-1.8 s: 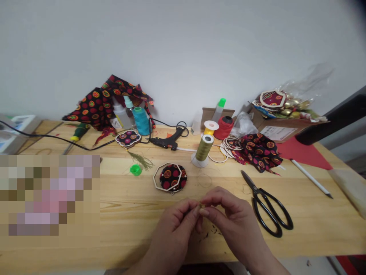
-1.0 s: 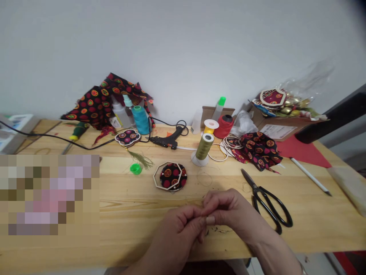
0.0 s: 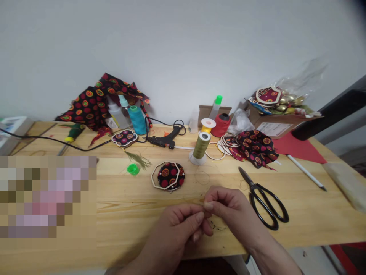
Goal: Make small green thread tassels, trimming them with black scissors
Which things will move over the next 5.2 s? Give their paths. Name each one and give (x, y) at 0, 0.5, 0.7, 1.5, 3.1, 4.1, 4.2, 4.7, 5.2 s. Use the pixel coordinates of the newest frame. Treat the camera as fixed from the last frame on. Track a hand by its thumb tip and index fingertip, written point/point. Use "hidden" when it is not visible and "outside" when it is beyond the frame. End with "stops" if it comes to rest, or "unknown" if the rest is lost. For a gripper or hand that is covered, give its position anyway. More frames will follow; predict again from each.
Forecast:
green thread bundle: (204, 210) (200, 206) (200, 206) (202, 207) (213, 204) (248, 185) (253, 183) (200, 210) (198, 229)
left hand: (206, 211)/(213, 229) (201, 206)/(206, 227) (202, 207)/(207, 225) (203, 208)/(209, 227) (201, 209)/(205, 227) (182, 196)/(185, 181) (180, 195)/(186, 188) (206, 209)/(224, 243) (200, 209)/(205, 221)
right hand: (201, 204)/(208, 212) (208, 207)/(204, 211) (208, 206)/(203, 214) (212, 198)/(209, 210) (226, 191)/(228, 198) unknown

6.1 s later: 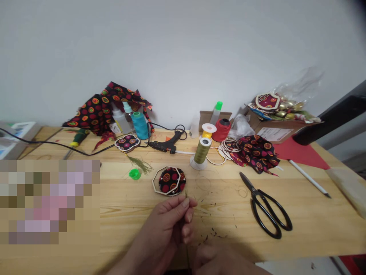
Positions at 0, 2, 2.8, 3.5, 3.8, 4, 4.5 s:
black scissors: (264, 204) (234, 242) (228, 240) (229, 243) (225, 252) (233, 245) (275, 199)
green thread bundle: (187, 241) (197, 217) (197, 226) (186, 203) (191, 206) (188, 228) (185, 239)
left hand: (194, 202)/(196, 204) (200, 215)/(206, 231) (204, 225)/(219, 227) (189, 204)/(194, 214) (196, 205)/(203, 221) (193, 204)/(195, 217) (185, 198)/(187, 207)
right hand: outside outside/(232, 264) (238, 268)/(229, 269) (238, 265)/outside outside (239, 266)/(243, 269) (273, 201)/(278, 206)

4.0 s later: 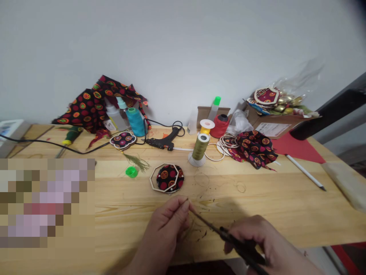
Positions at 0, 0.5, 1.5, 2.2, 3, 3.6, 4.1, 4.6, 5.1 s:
black scissors: (232, 240) (272, 193) (276, 195) stops
green thread bundle: (186, 225) (183, 236) (175, 242) (196, 197) (190, 193) (190, 191) (186, 226) (198, 192) (198, 192)
left hand: (191, 201)/(193, 214) (182, 195)/(185, 204) (175, 192)/(178, 201) (203, 195)/(209, 214) (196, 188)/(198, 199) (195, 189)/(201, 195) (193, 183)/(199, 190) (200, 189)/(201, 205) (199, 190)/(200, 210)
right hand: (238, 261)/(241, 263) (270, 196)/(275, 200) (215, 223)/(212, 229) (215, 210)/(216, 228) (197, 208)/(196, 205) (193, 197)/(195, 203) (194, 214)/(196, 218) (199, 193)/(200, 194) (199, 195)/(204, 196)

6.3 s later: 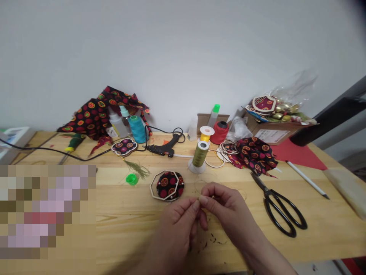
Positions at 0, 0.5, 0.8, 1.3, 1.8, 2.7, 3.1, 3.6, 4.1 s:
green thread bundle: (198, 201) (199, 202) (203, 205) (203, 204) (203, 204) (203, 206) (204, 204) (197, 239) (202, 203)
left hand: (200, 199)/(204, 223) (201, 200)/(206, 212) (205, 202)/(207, 227) (205, 203)/(212, 223) (199, 205)/(212, 212) (207, 209)/(213, 224) (206, 207)/(212, 219) (204, 208)/(210, 224) (206, 206)/(210, 212)
right hand: (198, 197)/(203, 203) (209, 185)/(204, 195) (203, 208)/(196, 200) (203, 205)/(208, 209) (202, 197)/(208, 206) (201, 199)/(208, 209) (212, 195)/(207, 193) (207, 199)/(207, 211) (216, 188)/(216, 195)

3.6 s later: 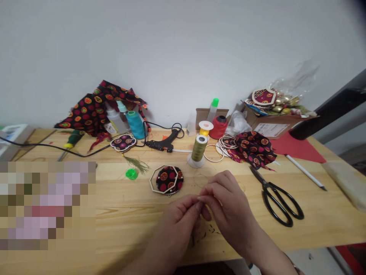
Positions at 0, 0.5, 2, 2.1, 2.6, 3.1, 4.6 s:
green thread bundle: (196, 229) (200, 195) (199, 193) (199, 194) (200, 195) (200, 196) (215, 190)
left hand: (203, 200)/(208, 215) (204, 198)/(208, 203) (201, 198)/(206, 206) (201, 197)/(205, 208) (201, 198)/(206, 211) (203, 199)/(207, 210) (203, 202)/(207, 216)
right hand: (205, 191)/(205, 203) (214, 180)/(213, 187) (210, 189)/(208, 196) (207, 195)/(207, 198) (206, 192)/(207, 202) (207, 190)/(208, 200) (224, 175)/(227, 181)

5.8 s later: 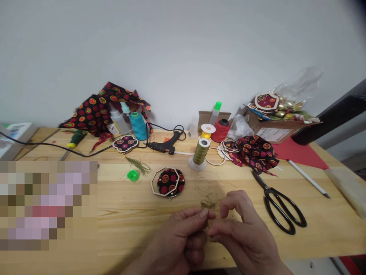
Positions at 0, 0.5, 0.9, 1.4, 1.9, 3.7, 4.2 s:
black scissors: (277, 202) (277, 202) (277, 202) (277, 202) (277, 202) hidden (228, 238)
green thread bundle: (208, 212) (198, 225) (196, 233) (193, 243) (194, 257) (195, 206) (199, 213)
left hand: (211, 213)/(214, 221) (202, 204)/(206, 209) (199, 200)/(203, 204) (201, 202)/(202, 205) (199, 202)/(202, 211) (198, 207)/(201, 218) (200, 214)/(206, 226)
right hand: (214, 226)/(211, 237) (203, 274)/outside outside unknown

